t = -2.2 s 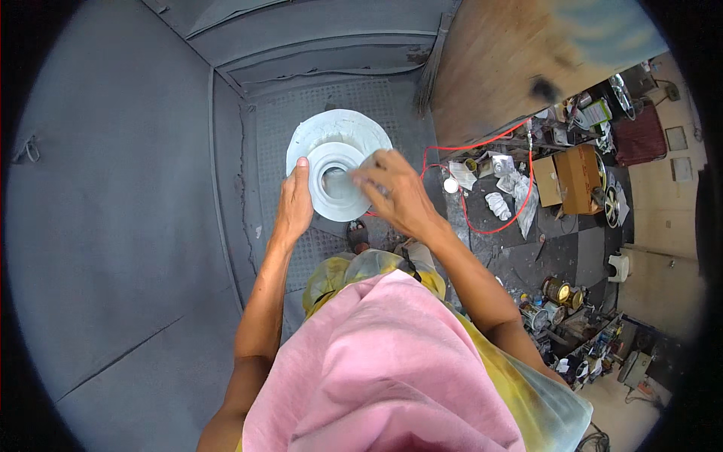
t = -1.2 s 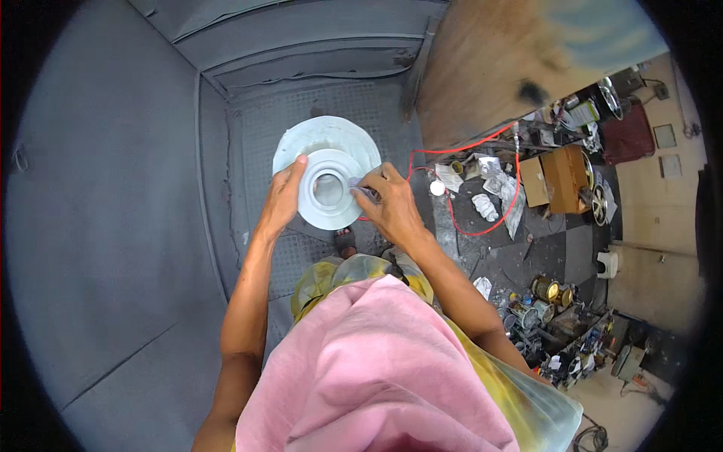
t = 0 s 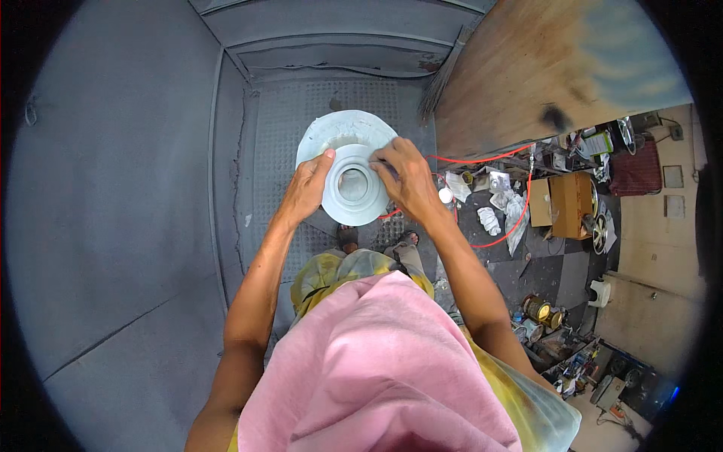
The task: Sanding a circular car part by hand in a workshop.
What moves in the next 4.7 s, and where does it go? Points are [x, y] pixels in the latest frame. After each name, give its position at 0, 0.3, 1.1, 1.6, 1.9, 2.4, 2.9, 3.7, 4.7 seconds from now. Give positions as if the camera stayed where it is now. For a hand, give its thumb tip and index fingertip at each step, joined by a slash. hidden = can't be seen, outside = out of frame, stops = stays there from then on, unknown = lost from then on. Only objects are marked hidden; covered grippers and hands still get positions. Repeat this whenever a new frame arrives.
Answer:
light grey primed ring-shaped wheel cap: [354, 185] [354, 188] [358, 182] [357, 183] [356, 164] [365, 174] [372, 173] [367, 170] [364, 177]
small purple-grey piece of sandpaper: [380, 165] [337, 162] [358, 208] [365, 161] [411, 178] [383, 178] [364, 201] [359, 203] [360, 164]
left hand: [327, 148]/[342, 168] [330, 149]/[341, 168] [328, 150]/[343, 166] [324, 153]/[343, 167] [314, 150]/[327, 151] [354, 167]/[341, 158] [356, 167]/[346, 158] [348, 158]/[341, 147] [348, 140]/[350, 143]
right hand: [376, 167]/[377, 158] [344, 175]/[341, 166] [344, 213]/[345, 207] [354, 154]/[358, 154] [394, 169]/[404, 168] [390, 194]/[381, 176] [363, 210]/[360, 196] [368, 226]/[360, 198] [371, 171]/[365, 154]

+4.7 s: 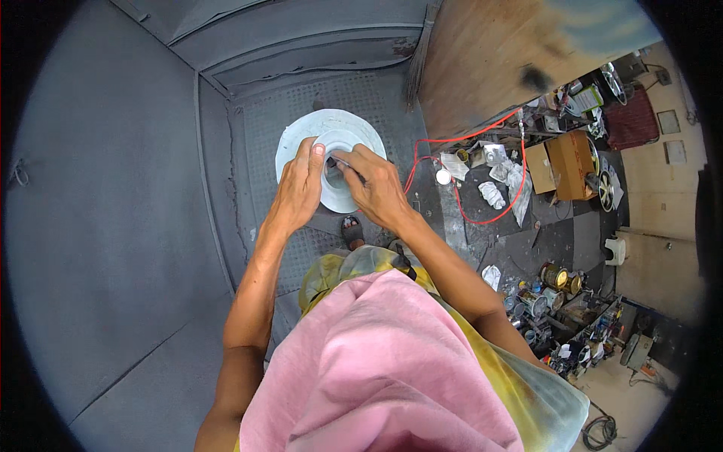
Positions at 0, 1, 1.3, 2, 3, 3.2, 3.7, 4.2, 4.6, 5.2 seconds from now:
light grey primed ring-shaped wheel cap: [341, 175] [352, 176] [341, 173] [338, 176] [333, 177] [335, 173] [335, 169] [339, 129] [491, 205] [550, 147]
small purple-grey piece of sandpaper: [336, 163] [356, 184] [370, 171] [355, 204] [330, 156] [308, 155] [358, 192] [454, 176] [487, 260] [482, 303]
left hand: [317, 142]/[322, 144] [335, 157]/[340, 147] [321, 149]/[325, 143] [311, 154]/[316, 147] [296, 150]/[319, 151] [295, 150]/[316, 145] [292, 150]/[320, 145] [313, 121]/[310, 117] [480, 186]/[464, 188] [530, 136]/[527, 134]
right hand: [348, 168]/[339, 152] [350, 193]/[349, 200] [375, 188]/[369, 166] [356, 224]/[347, 204] [332, 169]/[328, 148] [319, 178]/[310, 157] [367, 213]/[356, 194] [454, 190]/[454, 183] [485, 266]/[489, 262] [481, 299]/[480, 304]

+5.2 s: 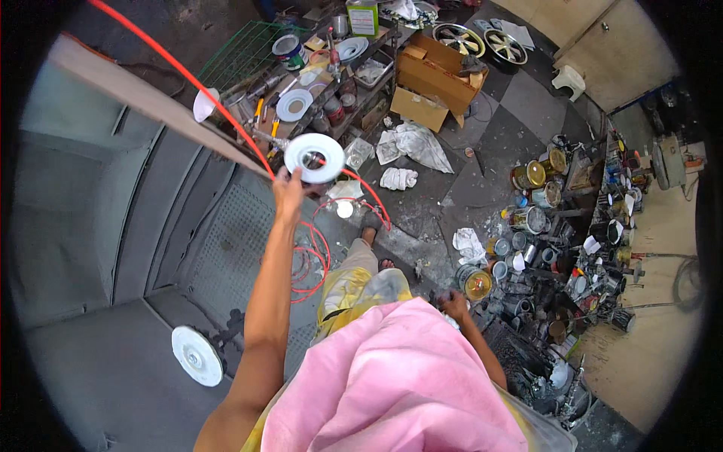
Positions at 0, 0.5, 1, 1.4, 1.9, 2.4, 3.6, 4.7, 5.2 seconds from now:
light grey primed ring-shaped wheel cap: [314, 159] [266, 126] [271, 120] [271, 120] [271, 120] [271, 120] hidden hidden hidden
small purple-grey piece of sandpaper: [442, 298] hidden hidden hidden hidden [430, 214] [192, 367] [146, 335] [161, 371]
light grey ring-shaped wheel cap with dark underside: [351, 49] [351, 49] [351, 49] [352, 47] [378, 49] [386, 215] [143, 403] [151, 403] [152, 411]
left hand: [299, 166]/[302, 161] [261, 138]/[251, 136] [343, 66]/[336, 58] [358, 64]/[347, 66] [353, 53]/[355, 62] [337, 193]/[346, 194] [144, 371]/[141, 329] [163, 370]/[162, 333] [183, 379]/[165, 356]
right hand: [436, 298]/[443, 298] [448, 276]/[451, 279] [443, 285]/[449, 289] [422, 322]/[429, 331] [451, 251]/[452, 256] [424, 217]/[412, 212] [210, 375]/[195, 371] [162, 341]/[145, 333] [181, 378]/[162, 376]

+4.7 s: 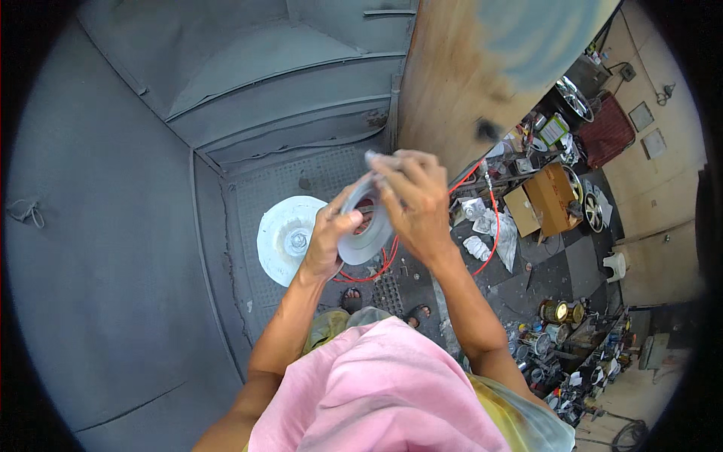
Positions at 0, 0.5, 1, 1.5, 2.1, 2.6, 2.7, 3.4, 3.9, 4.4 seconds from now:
small purple-grey piece of sandpaper: [373, 159] [359, 205] [365, 211] [408, 221] [398, 218] [382, 199] [384, 235] [363, 235] [385, 247] [399, 224]
light grey ring-shaped wheel cap with dark underside: [364, 218] [350, 228] [342, 235] [362, 237] [359, 232] [361, 236] [356, 232] [340, 201] [329, 195] [338, 207]
left hand: [345, 207]/[366, 178] [361, 240]/[360, 198] [352, 252]/[356, 210] [347, 240]/[349, 215] [356, 227]/[363, 205] [355, 234]/[362, 215] [347, 228]/[354, 208] [322, 196]/[330, 213] [273, 181]/[321, 191] [279, 190]/[326, 218]
right hand: [382, 183]/[381, 157] [374, 235]/[364, 211] [380, 243]/[372, 217] [401, 220]/[399, 205] [390, 220]/[382, 214] [383, 224]/[379, 209] [375, 237]/[368, 234] [362, 235]/[355, 227] [382, 247]/[383, 226] [391, 205]/[391, 205]

